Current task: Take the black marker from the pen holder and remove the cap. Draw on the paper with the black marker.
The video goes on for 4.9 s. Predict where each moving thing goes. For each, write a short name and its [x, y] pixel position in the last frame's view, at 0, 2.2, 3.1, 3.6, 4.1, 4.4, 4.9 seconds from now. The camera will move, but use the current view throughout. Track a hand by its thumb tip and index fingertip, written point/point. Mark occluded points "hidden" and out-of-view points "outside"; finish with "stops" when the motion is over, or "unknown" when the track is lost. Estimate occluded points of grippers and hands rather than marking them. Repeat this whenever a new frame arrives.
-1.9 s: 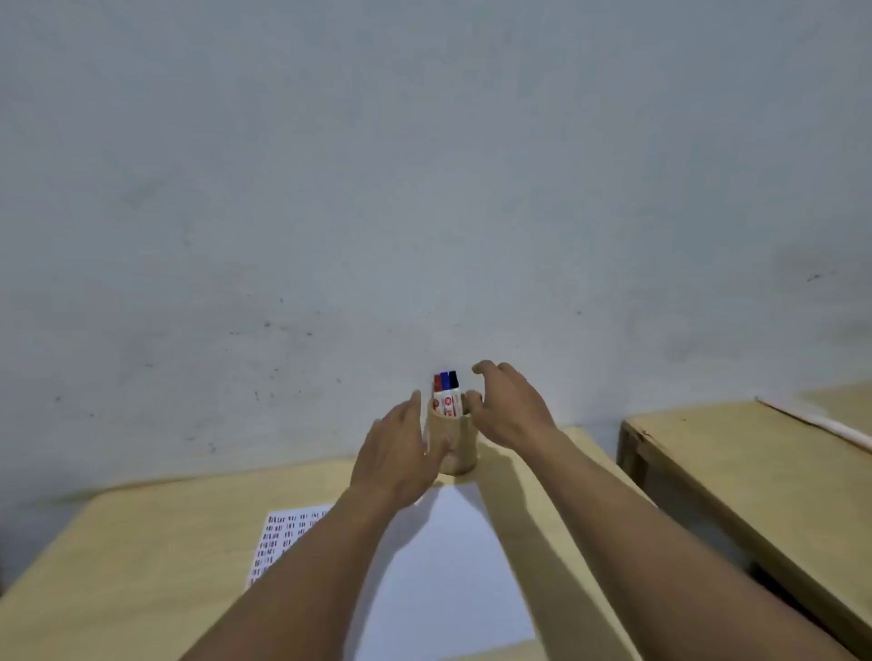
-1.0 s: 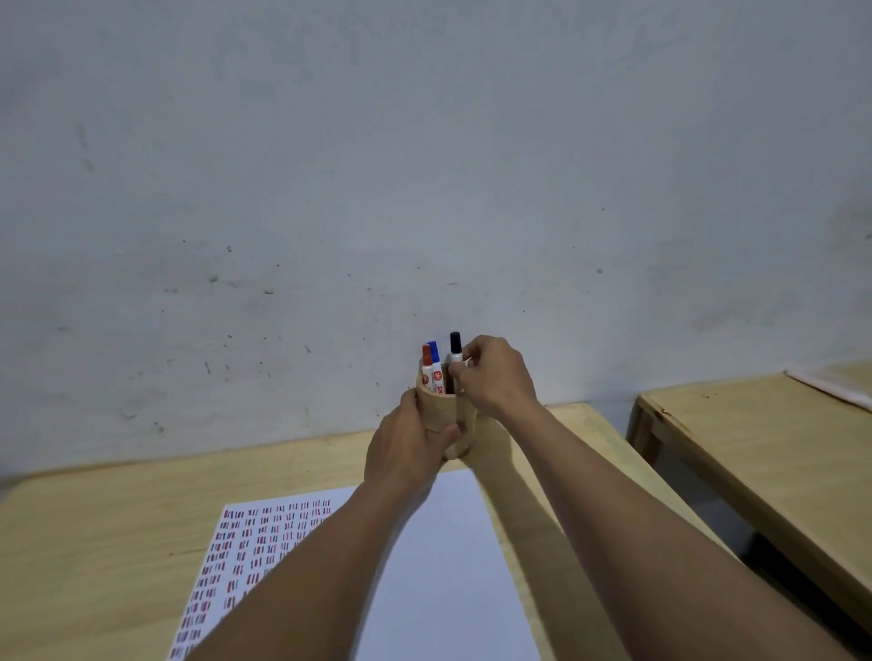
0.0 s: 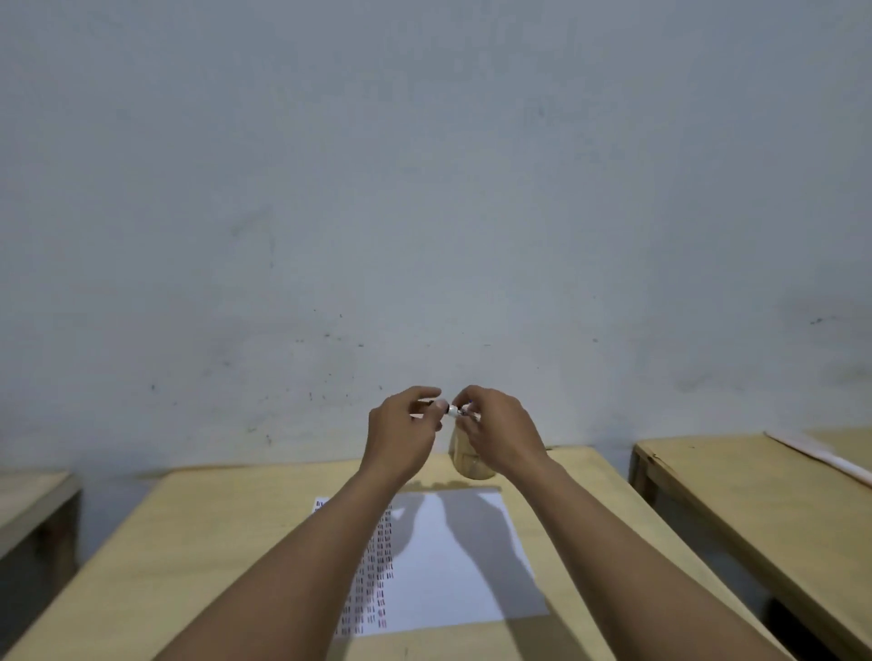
black marker with white barrel: [466, 414] [420, 480] [427, 533] [425, 535] [432, 518] [422, 506] [419, 501]
black marker cap: [441, 408] hidden [289, 521] [289, 521] [289, 521] [291, 512] [326, 512]
left hand: [439, 402]/[443, 393] [289, 509]/[295, 502] [278, 572]/[283, 540] [278, 573]/[283, 541] [274, 552]/[268, 531] [292, 515]/[299, 484] [316, 501]/[322, 507]
right hand: [462, 413]/[454, 409] [388, 482]/[380, 491] [397, 557]/[409, 580] [397, 561]/[410, 583] [396, 530]/[407, 538] [397, 513]/[389, 523] [390, 504]/[386, 511]

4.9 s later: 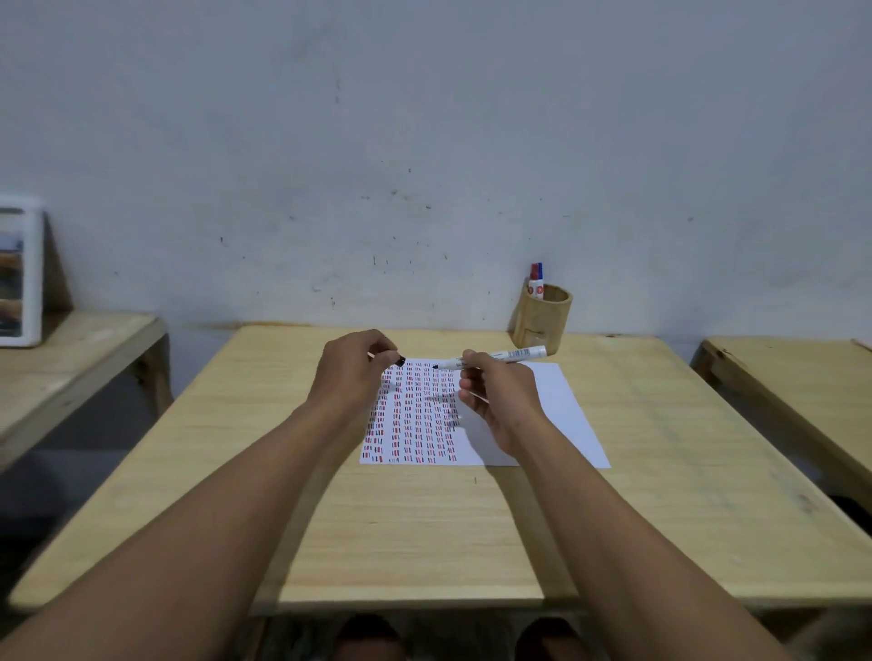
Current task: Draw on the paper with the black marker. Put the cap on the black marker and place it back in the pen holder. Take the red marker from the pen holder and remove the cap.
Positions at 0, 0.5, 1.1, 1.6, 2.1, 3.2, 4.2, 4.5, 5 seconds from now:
black marker with white barrel: [493, 357] [516, 339] [513, 336] [527, 320] [587, 275] [554, 283] [560, 288] stops
black marker cap: [399, 361] [443, 339] [454, 331] [499, 310] [600, 244] [556, 264] [564, 269] stops
left hand: [390, 350]/[395, 356] [433, 333]/[439, 338] [445, 323]/[451, 325] [491, 295]/[499, 301] [525, 282]/[518, 284] [542, 330]/[540, 314] [529, 323]/[536, 315] stops
right hand: [463, 357]/[458, 364] [479, 332]/[475, 340] [481, 326]/[474, 335] [528, 318]/[522, 303] [578, 264]/[569, 263] [558, 270]/[568, 267] [537, 274]/[547, 285] [547, 275]/[547, 282] [547, 264]/[549, 280]

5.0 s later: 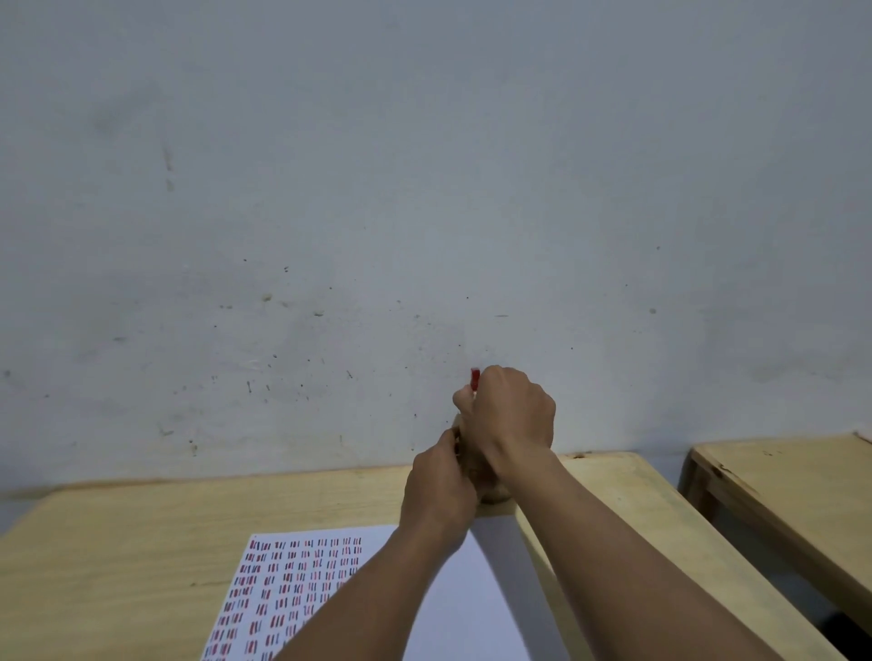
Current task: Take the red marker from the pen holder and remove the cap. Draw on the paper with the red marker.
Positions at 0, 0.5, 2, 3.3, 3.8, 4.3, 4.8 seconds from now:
red marker with white barrel: [474, 398] [492, 364] [399, 524] [420, 571] [419, 604] [418, 610] [433, 582]
red marker cap: [476, 377] [494, 321] [285, 538] [185, 595] stops
left hand: [466, 461]/[479, 449] [462, 473]/[431, 423] [278, 527]/[296, 533] outside/[176, 623] outside/[179, 616] outside/[184, 616] [171, 607]/[164, 537]
right hand: [485, 380]/[489, 403] [491, 333]/[496, 339] [317, 536]/[300, 560] [358, 624]/[366, 641] outside outside [359, 616]/[384, 624]

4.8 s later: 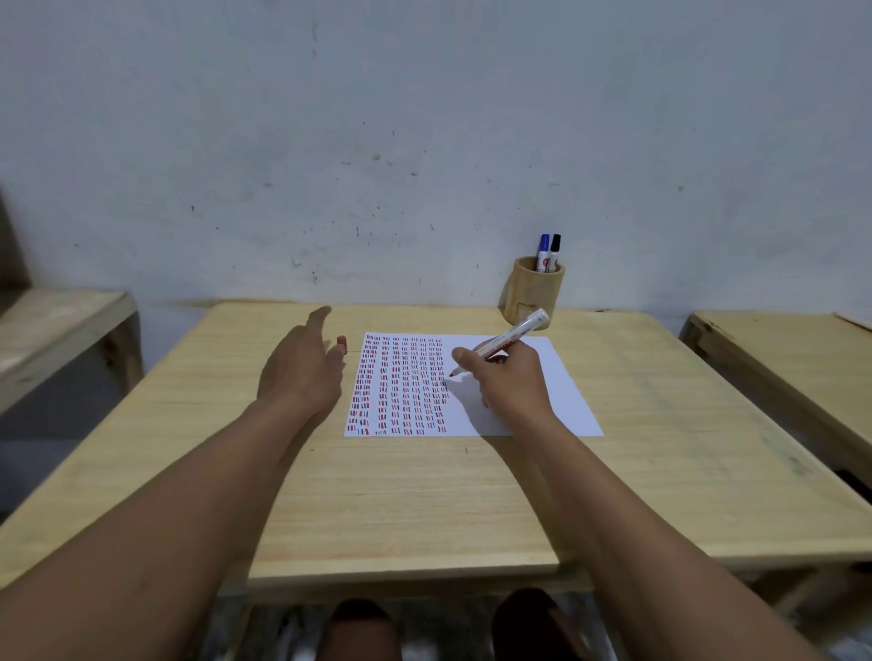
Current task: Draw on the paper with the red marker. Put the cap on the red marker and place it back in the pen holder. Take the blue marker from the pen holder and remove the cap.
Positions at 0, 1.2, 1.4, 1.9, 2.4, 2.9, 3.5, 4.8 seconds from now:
red marker with white barrel: [501, 341] [490, 327] [491, 331] [481, 331] [527, 283] [568, 227] [532, 259] [532, 259]
red marker cap: [342, 345] [425, 325] [431, 329] [452, 326] [504, 256] [587, 185] [534, 241] [534, 241]
blue marker cap: [544, 243] [544, 243] [544, 243] [544, 243] [544, 243] [544, 243] [547, 239] [559, 225]
left hand: [339, 345]/[326, 310] [417, 323]/[426, 323] [422, 324]/[433, 325] [447, 316]/[456, 320] [477, 250]/[488, 261] [537, 286]/[508, 261] [546, 288]/[533, 272] [536, 284]/[528, 270]
right hand: [459, 348]/[470, 361] [469, 317]/[463, 328] [468, 322]/[465, 333] [485, 329]/[503, 317] [527, 281]/[522, 292] [580, 211]/[578, 206] [551, 249]/[545, 246] [554, 235]/[553, 242]

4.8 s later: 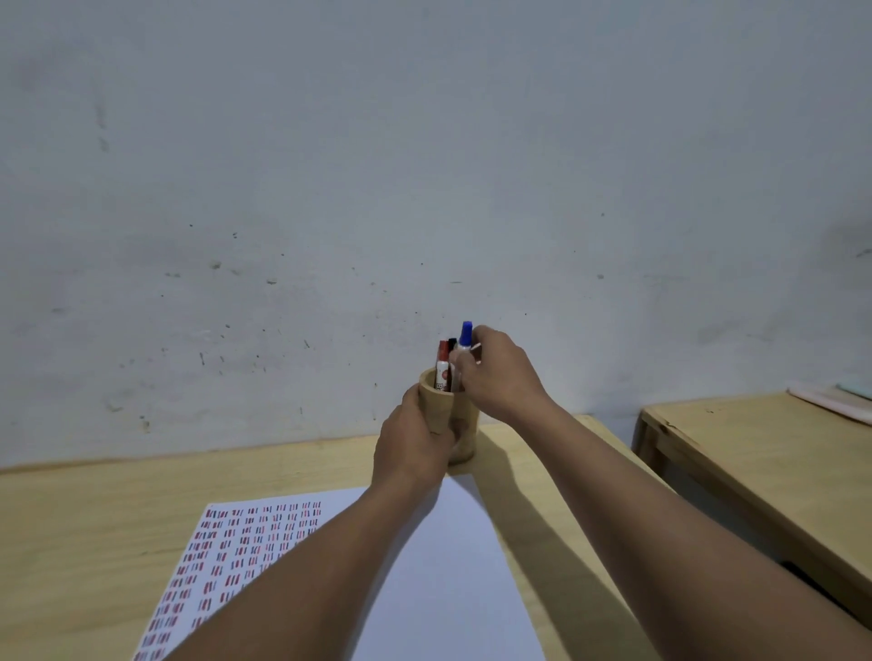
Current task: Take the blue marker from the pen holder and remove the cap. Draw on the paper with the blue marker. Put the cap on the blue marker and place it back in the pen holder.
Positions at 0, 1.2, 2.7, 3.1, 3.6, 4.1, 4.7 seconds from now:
blue marker with white barrel: [462, 361] [361, 434] [350, 500] [374, 548] [371, 557] [368, 557] [363, 537]
blue marker cap: [466, 333] [301, 429] [145, 573] [132, 574] [132, 574] [132, 574] [146, 555]
left hand: [446, 411]/[437, 390] [292, 423]/[305, 420] [110, 559]/[122, 519] [90, 650]/[123, 578] [93, 655]/[125, 583] [95, 654]/[126, 582] [135, 562]/[161, 527]
right hand: [461, 346]/[461, 355] [355, 434]/[374, 439] [296, 513]/[291, 524] [325, 583]/[342, 607] [326, 597]/[351, 622] [321, 599]/[349, 624] [317, 538]/[307, 564]

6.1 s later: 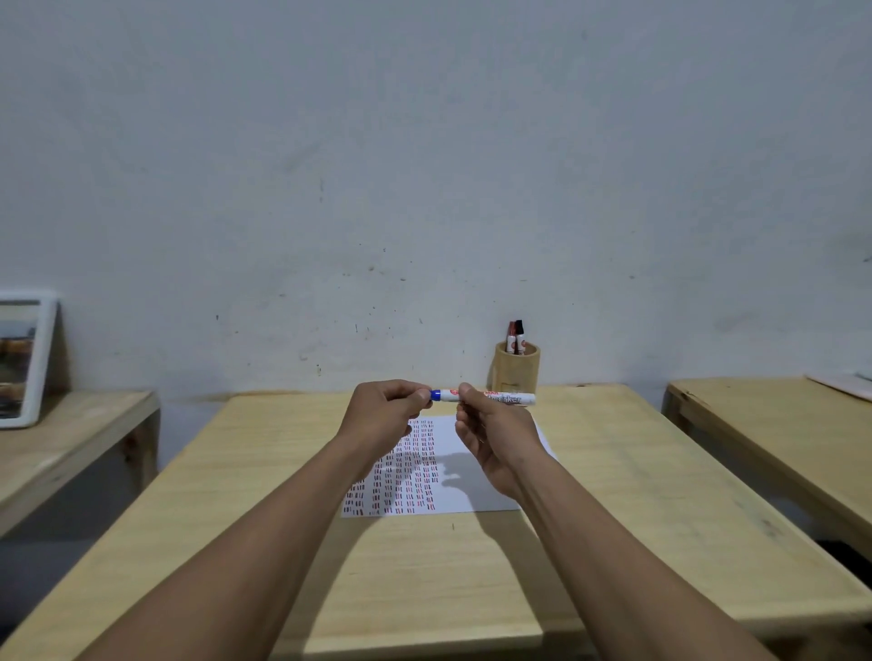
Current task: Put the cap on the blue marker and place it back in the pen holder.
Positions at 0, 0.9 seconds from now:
blue marker with white barrel: [484, 397] [527, 341]
blue marker cap: [435, 395] [512, 314]
left hand: [423, 391]/[433, 390] [480, 340]/[486, 345]
right hand: [458, 389]/[453, 397] [520, 334]/[517, 341]

